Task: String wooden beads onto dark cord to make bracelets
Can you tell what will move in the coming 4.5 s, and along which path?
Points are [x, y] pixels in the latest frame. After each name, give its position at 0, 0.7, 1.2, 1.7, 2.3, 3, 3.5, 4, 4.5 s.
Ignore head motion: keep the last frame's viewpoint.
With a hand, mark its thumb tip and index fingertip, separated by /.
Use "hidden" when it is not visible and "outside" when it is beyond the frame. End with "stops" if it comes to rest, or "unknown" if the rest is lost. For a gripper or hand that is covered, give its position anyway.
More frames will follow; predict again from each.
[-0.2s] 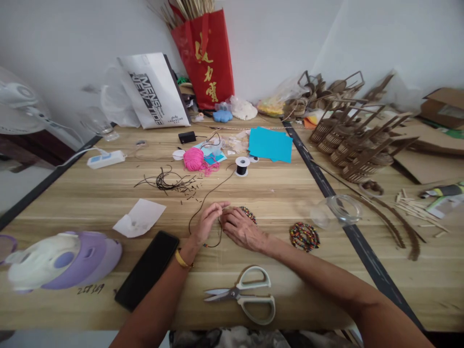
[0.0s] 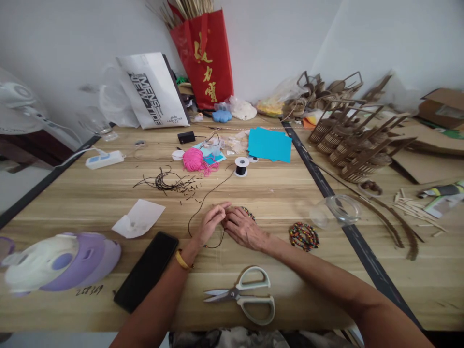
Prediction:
left hand: [225, 214]/[224, 219] [227, 214]/[226, 220] [232, 216]/[231, 221] [228, 214]/[227, 220] [229, 219]/[227, 222] [239, 253]/[233, 255] [224, 227]/[219, 230] [238, 232]/[237, 235] [229, 223]/[225, 223]
right hand: [226, 228]/[223, 228] [260, 233]/[258, 222] [255, 230]/[254, 224] [251, 229]/[252, 225] [251, 230]/[249, 234] [256, 230]/[254, 234] [258, 230]/[256, 234] [258, 229]/[257, 233] [251, 237]/[251, 240]

